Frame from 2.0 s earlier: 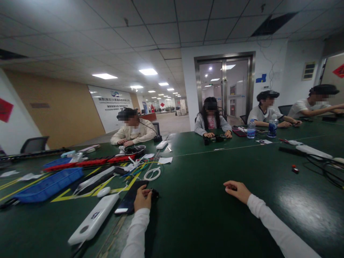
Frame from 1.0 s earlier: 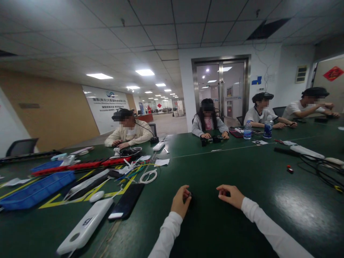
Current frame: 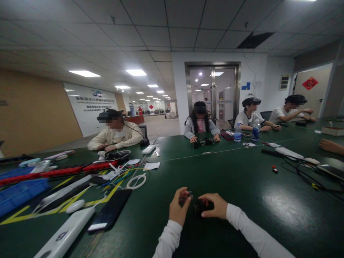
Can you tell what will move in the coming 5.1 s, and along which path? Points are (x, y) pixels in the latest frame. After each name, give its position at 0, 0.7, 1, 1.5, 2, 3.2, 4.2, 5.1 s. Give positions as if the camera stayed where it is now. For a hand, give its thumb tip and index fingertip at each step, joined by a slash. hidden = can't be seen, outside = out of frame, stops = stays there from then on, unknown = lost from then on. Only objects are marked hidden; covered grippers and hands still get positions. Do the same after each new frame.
small black bottle: (202, 208) (205, 207) (188, 202) (141, 202) (140, 204) (142, 205) (207, 206) (204, 205)
small clear bottle cap: (189, 193) (197, 202) hidden hidden hidden hidden hidden hidden
left hand: (190, 199)/(187, 190) (198, 208)/(201, 197) (187, 204)/(190, 191) (142, 201)/(140, 192) (140, 203)/(138, 194) (143, 203)/(142, 196) (201, 207)/(201, 196) (201, 210)/(206, 197)
right hand: (203, 217)/(200, 199) (203, 218)/(199, 199) (208, 202)/(205, 191) (214, 192)/(212, 187) (214, 194)/(212, 191) (213, 196)/(211, 193) (206, 219)/(201, 199) (209, 195)/(206, 191)

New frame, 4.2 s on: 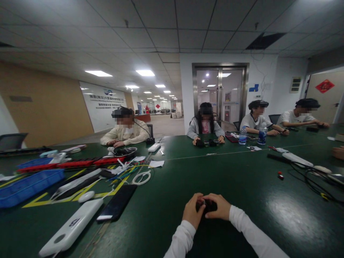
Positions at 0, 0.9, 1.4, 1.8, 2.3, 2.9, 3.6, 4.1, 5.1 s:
small black bottle: (209, 206) (205, 205) (150, 200) (140, 202) (141, 201) (156, 201) (208, 206) (206, 208) (168, 200)
small clear bottle cap: hidden hidden hidden hidden hidden hidden (199, 201) (176, 186) hidden
left hand: (203, 206)/(203, 196) (203, 210)/(208, 197) (149, 198)/(149, 188) (137, 201)/(135, 191) (140, 200)/(137, 191) (158, 200)/(157, 192) (201, 209)/(201, 195) (176, 190)/(171, 184) (165, 200)/(170, 191)
right hand: (207, 218)/(203, 199) (211, 195)/(209, 191) (214, 194)/(212, 191) (214, 196)/(212, 194) (214, 197)/(212, 194) (211, 202)/(209, 196) (207, 218)/(203, 199) (208, 216)/(204, 199) (208, 214)/(205, 198)

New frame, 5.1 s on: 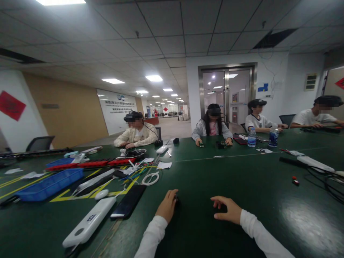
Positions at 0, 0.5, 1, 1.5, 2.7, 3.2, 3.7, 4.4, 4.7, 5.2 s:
small black bottle: (176, 200) (149, 202) (148, 202) (149, 203) (149, 203) (150, 202) (150, 202) (177, 203) (217, 211) (215, 210)
left hand: (173, 200)/(178, 191) (147, 200)/(147, 191) (144, 200)/(143, 192) (145, 200)/(143, 192) (145, 201)/(142, 193) (147, 200)/(145, 192) (148, 200)/(146, 193) (177, 203)/(179, 195) (210, 211)/(213, 201) (188, 191)/(185, 185)

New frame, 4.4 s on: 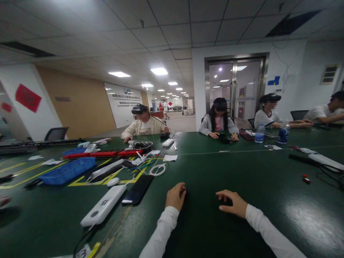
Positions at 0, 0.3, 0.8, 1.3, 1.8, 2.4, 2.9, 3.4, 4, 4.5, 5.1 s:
small black bottle: (183, 193) (222, 202) (221, 201) (221, 201) (206, 197) (154, 191) (155, 190) (155, 191) (196, 194) (222, 197) (220, 198)
small clear bottle cap: hidden hidden (194, 178) (202, 185) hidden hidden hidden hidden hidden (213, 191) (208, 186)
left hand: (183, 193)/(185, 185) (216, 202)/(219, 192) (194, 182)/(191, 176) (202, 188)/(200, 181) (203, 197)/(209, 187) (150, 188)/(150, 180) (152, 189)/(150, 181) (153, 189)/(151, 182) (196, 194)/(198, 185) (213, 195)/(214, 185) (206, 189)/(204, 180)

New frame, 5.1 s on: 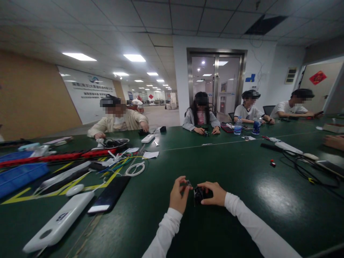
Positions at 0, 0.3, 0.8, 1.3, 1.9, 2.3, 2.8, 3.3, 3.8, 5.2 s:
small black bottle: (202, 194) (203, 191) (134, 193) (131, 194) (131, 195) (132, 196) (133, 194) (138, 194) (205, 193) (155, 188)
small clear bottle cap: (189, 184) (198, 189) hidden hidden hidden hidden hidden hidden hidden hidden
left hand: (187, 187)/(185, 178) (193, 195)/(199, 184) (133, 191)/(133, 180) (127, 194)/(125, 183) (128, 193)/(124, 184) (132, 193)/(128, 184) (135, 192)/(133, 186) (139, 191)/(139, 185) (198, 194)/(200, 184) (156, 187)/(159, 177)
right hand: (203, 204)/(199, 186) (203, 197)/(200, 185) stops

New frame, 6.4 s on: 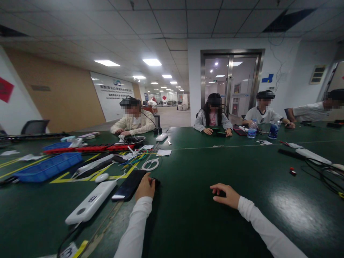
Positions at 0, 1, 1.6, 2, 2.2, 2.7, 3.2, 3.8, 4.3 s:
small black bottle: (156, 183) (157, 182) (158, 182) (160, 183) (160, 183) (160, 182) (191, 191) (209, 196) (210, 196)
left hand: (153, 180)/(150, 173) (156, 180)/(154, 178) (156, 180)/(156, 178) (158, 181)/(158, 179) (158, 181)/(158, 179) (158, 181)/(158, 180) (193, 192)/(196, 184) (200, 187)/(199, 179) (200, 188)/(199, 180)
right hand: (215, 198)/(211, 189) (215, 198)/(211, 189) (215, 198)/(211, 190) (214, 198)/(211, 189) (214, 198)/(211, 189) (215, 198)/(211, 189) (213, 203)/(210, 187) (211, 207)/(207, 188) (211, 207)/(207, 188)

